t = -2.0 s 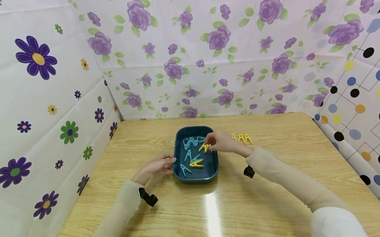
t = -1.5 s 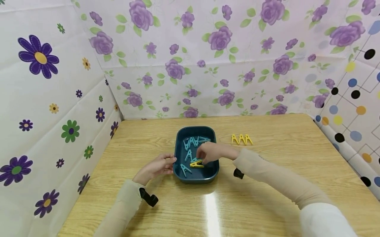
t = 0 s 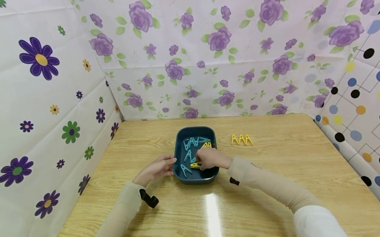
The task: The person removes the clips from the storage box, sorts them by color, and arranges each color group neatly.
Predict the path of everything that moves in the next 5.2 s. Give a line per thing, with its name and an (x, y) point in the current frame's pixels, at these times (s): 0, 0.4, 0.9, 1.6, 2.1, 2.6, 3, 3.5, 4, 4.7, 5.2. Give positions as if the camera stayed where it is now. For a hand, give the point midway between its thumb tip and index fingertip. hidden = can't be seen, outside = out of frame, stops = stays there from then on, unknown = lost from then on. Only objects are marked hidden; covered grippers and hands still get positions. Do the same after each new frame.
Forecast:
yellow clothespin: (196, 165) (194, 158) (197, 149) (206, 140) (215, 138) (225, 138) (230, 139) (237, 139) (241, 138) (247, 139) (251, 138)
right hand: (197, 165) (195, 159) (196, 150) (205, 142) (213, 140) (222, 140) (227, 141) (233, 141) (238, 141) (243, 141) (247, 141)

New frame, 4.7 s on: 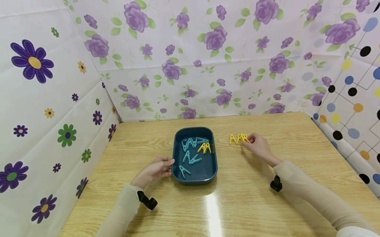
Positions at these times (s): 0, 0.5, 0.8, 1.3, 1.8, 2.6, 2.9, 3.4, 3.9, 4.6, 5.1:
yellow clothespin: (245, 138) (249, 138) (252, 137) (254, 138) (253, 138) (253, 138) (253, 138) hidden hidden (254, 138) (254, 138)
right hand: (241, 141) (245, 141) (248, 140) (251, 141) (252, 142) (253, 140) (253, 140) (249, 133) (242, 132) (227, 131) (218, 133)

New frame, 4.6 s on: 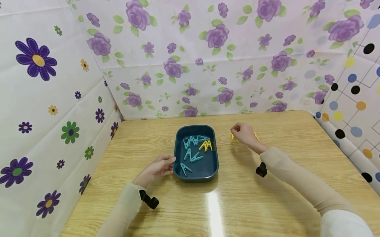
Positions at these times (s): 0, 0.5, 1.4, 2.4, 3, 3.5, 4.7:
yellow clothespin: (209, 145) (209, 145) (209, 145) hidden hidden hidden (195, 143)
yellow clothespin: (204, 145) (204, 145) (204, 145) (204, 145) (196, 150) (197, 152) (200, 153)
right hand: (229, 130) (220, 131) (200, 133) (196, 144) (193, 144) (195, 148) (196, 141)

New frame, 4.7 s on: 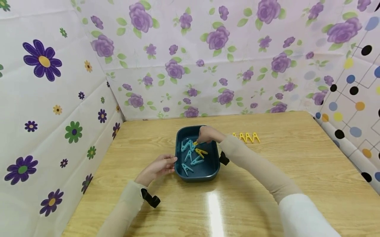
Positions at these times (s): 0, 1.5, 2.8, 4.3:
yellow clothespin: (196, 143) (217, 137) (250, 137) (263, 136)
right hand: (197, 141) (216, 139) (247, 138) (262, 137)

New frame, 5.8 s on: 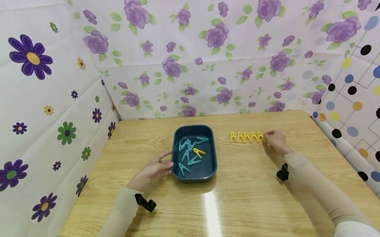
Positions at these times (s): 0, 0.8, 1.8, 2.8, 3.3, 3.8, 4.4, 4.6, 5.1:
yellow clothespin: (199, 152) (199, 152) (199, 152) (199, 152) (197, 152) (196, 150) (195, 151) (195, 147) (196, 140)
right hand: (260, 134) (246, 127) (217, 129) (194, 147) (191, 151) (192, 152) (194, 152) (193, 149) (194, 141)

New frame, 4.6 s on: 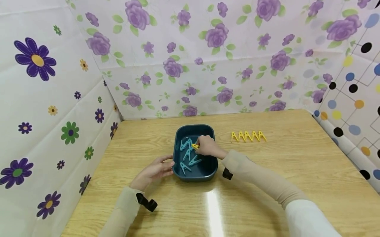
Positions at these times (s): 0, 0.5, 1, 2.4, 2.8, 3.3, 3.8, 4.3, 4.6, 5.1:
yellow clothespin: (196, 146) (197, 140) (205, 134) (234, 136) (238, 136) (250, 134) (260, 132) (265, 130) (268, 132) (268, 134)
right hand: (194, 149) (195, 141) (203, 134) (230, 138) (236, 139) (246, 136) (256, 133) (261, 132) (263, 132) (263, 135)

